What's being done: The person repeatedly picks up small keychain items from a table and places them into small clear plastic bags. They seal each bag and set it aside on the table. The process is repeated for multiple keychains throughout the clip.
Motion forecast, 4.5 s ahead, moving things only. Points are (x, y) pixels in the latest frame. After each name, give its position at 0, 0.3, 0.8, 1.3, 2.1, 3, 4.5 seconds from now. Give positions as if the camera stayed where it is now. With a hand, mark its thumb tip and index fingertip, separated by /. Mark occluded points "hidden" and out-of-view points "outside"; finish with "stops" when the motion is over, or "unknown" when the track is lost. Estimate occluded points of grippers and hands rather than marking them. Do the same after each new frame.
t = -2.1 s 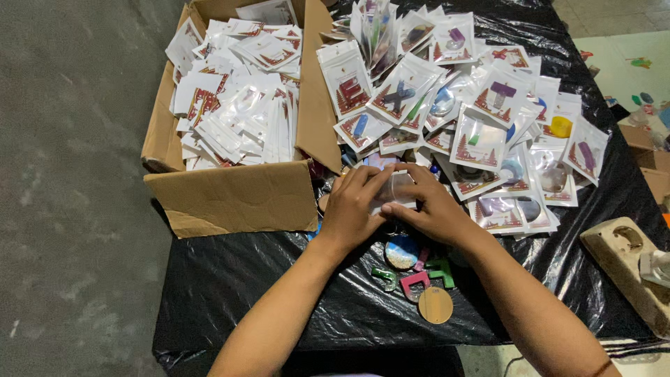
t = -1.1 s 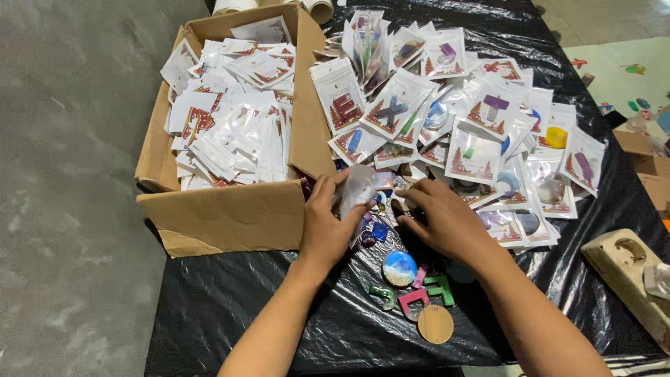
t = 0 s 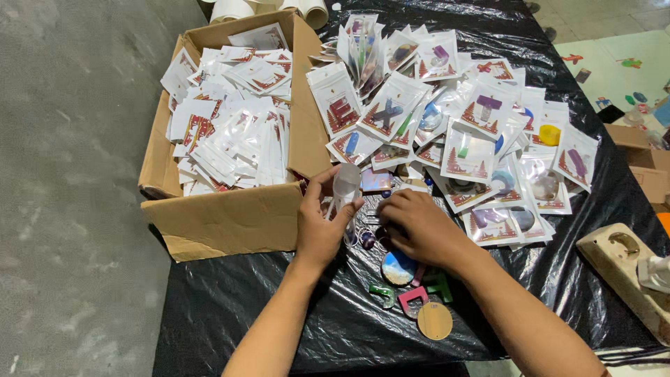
clear zip bag with red print: (347, 191) (351, 192) (366, 199) (371, 206) (382, 209) (378, 210) (384, 234)
purple letter keychain: hidden hidden (409, 176) (409, 192) (385, 210) (374, 221) (389, 245)
left hand: (362, 199)/(338, 167) (369, 203)/(345, 169) (371, 217)/(360, 178) (373, 224)/(367, 183) (385, 231)/(382, 189) (386, 230)/(378, 183) (354, 204)/(363, 229)
right hand: (392, 238)/(388, 227) (380, 231)/(382, 220) (417, 183)/(406, 163) (424, 173)/(408, 185) (397, 197)/(401, 196) (387, 206)/(376, 209) (400, 194)/(383, 211)

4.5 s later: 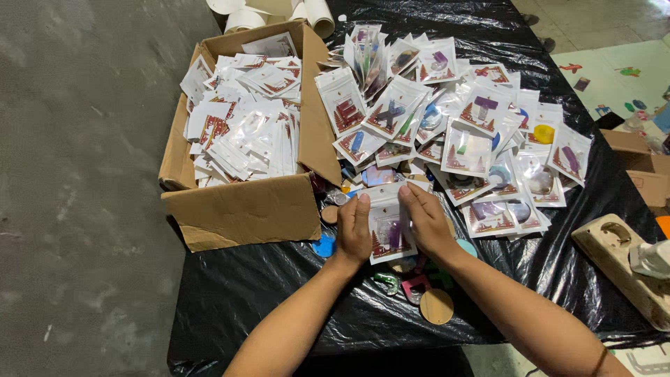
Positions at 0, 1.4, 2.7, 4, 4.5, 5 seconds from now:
clear zip bag with red print: (388, 222) (364, 64) hidden hidden hidden hidden
purple letter keychain: (394, 232) (371, 77) hidden hidden hidden hidden
clear zip bag with red print: hidden hidden (252, 129) (380, 196) (379, 194) (385, 197)
left hand: (361, 194)/(369, 219) (347, 102)/(333, 96) (251, 135)/(248, 135) (403, 202)/(355, 170) (408, 209)/(361, 163) (406, 218)/(370, 166)
right hand: (403, 184)/(388, 200) (450, 163)/(451, 158) (438, 168)/(436, 163) (395, 198)/(405, 202) (401, 219)/(387, 189) (401, 213)/(400, 172)

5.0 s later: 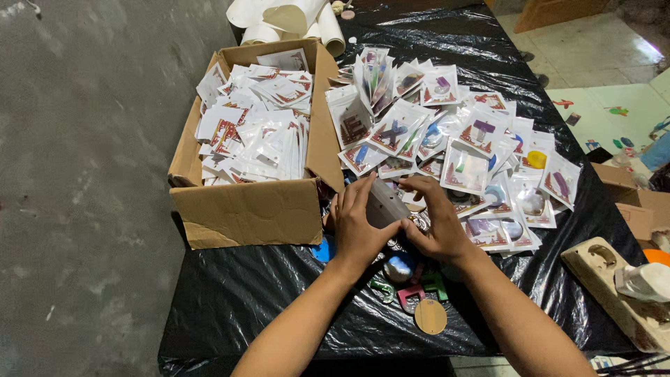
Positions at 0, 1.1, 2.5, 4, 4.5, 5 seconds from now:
clear zip bag with red print: (385, 204) (398, 211) (306, 182) (290, 177) (325, 180) (343, 186)
left hand: (404, 226)/(373, 174) (403, 236)/(402, 188) (333, 186)/(292, 172) (320, 180)/(280, 171) (354, 187)/(311, 168) (370, 195)/(330, 169)
right hand: (400, 219)/(401, 181) (387, 222)/(394, 216) (407, 229)/(398, 219) (386, 217)/(378, 182) (381, 214)/(378, 183) (399, 214)/(375, 190)

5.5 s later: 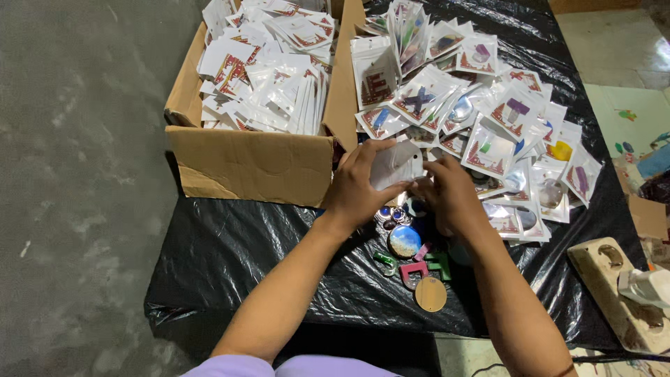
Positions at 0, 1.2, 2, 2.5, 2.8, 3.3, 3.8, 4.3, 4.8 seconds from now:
clear zip bag with red print: (396, 165) (411, 182) (413, 178) (415, 186) (411, 191) (414, 188) (409, 192) (409, 150) (450, 40)
round keychain with yellow charm: hidden (412, 187) (410, 188) (409, 204) (410, 209) (413, 206) (408, 208) (410, 166) (451, 53)
left hand: (406, 188)/(391, 148) (415, 206)/(406, 164) (407, 193)/(404, 159) (411, 181)/(407, 170) (405, 166)/(399, 182) (403, 170)/(398, 184) (386, 168)/(394, 170) (360, 155)/(374, 139) (367, 165)/(379, 151)
right hand: (419, 187)/(421, 169) (423, 167)/(429, 168) (403, 191)/(400, 190) (420, 175)/(436, 153) (414, 170)/(413, 175) (421, 171)/(413, 187) (435, 172)/(411, 181) (425, 163)/(446, 158) (460, 65)/(470, 45)

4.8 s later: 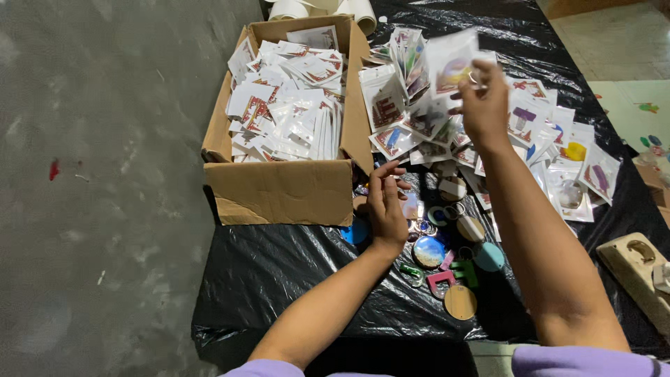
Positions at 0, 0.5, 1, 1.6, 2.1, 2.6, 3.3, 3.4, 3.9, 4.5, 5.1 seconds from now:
clear zip bag with red print: (452, 63) (442, 123) stops
round keychain with yellow charm: (454, 73) (442, 131) stops
clear zip bag with red print: hidden hidden (297, 118) (322, 81) (347, 160) (343, 164) (348, 170) (360, 177) (404, 214) (421, 191) (424, 206)
left hand: (388, 180)/(398, 166) (389, 173)/(395, 163) (307, 133)/(288, 134) (299, 99)/(302, 95) (328, 146)/(319, 147) (324, 147)/(317, 151) (343, 149)/(322, 146) (364, 158)/(336, 148) (416, 208)/(407, 171) (427, 212)/(419, 162) (444, 224)/(435, 182)
right hand: (464, 82)/(472, 63) (461, 158)/(462, 138) (486, 168)/(473, 156) (443, 193)/(436, 170) (419, 190)/(425, 180) (399, 178)/(395, 162) (415, 190)/(401, 182) (423, 184)/(410, 172) (423, 197)/(421, 201) (428, 188)/(432, 190) (424, 197)/(426, 171)

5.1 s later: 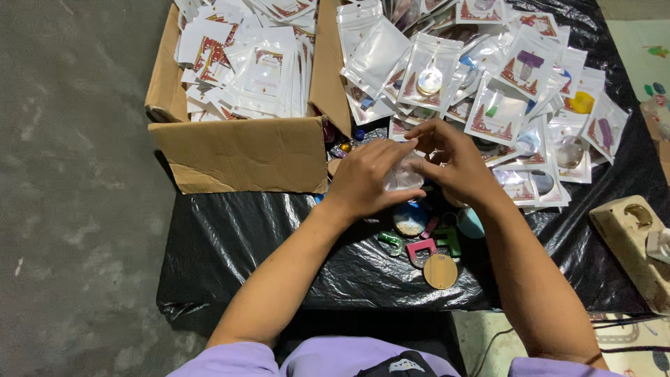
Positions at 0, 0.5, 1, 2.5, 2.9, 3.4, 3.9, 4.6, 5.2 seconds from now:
clear zip bag with red print: (403, 173) (402, 174) (391, 158) (395, 161) (393, 160) (396, 164) (397, 175) (395, 176) (404, 113)
blue square keychain: hidden hidden (421, 147) (410, 160) (397, 165) (393, 183) (403, 189) (402, 190) (411, 133)
left hand: (424, 193)/(416, 145) (422, 200)/(411, 156) (410, 181)/(401, 133) (414, 180)/(399, 126) (414, 179)/(399, 123) (399, 156)/(386, 117) (391, 152)/(393, 145) (369, 151)/(385, 149) (397, 153)/(380, 135)
right hand: (403, 162)/(406, 132) (405, 162)/(403, 157) (418, 147)/(424, 122) (414, 168)/(413, 141) (411, 171)/(400, 140) (428, 144)/(429, 129) (413, 148)/(409, 157) (417, 141)/(395, 154) (407, 148)/(437, 97)

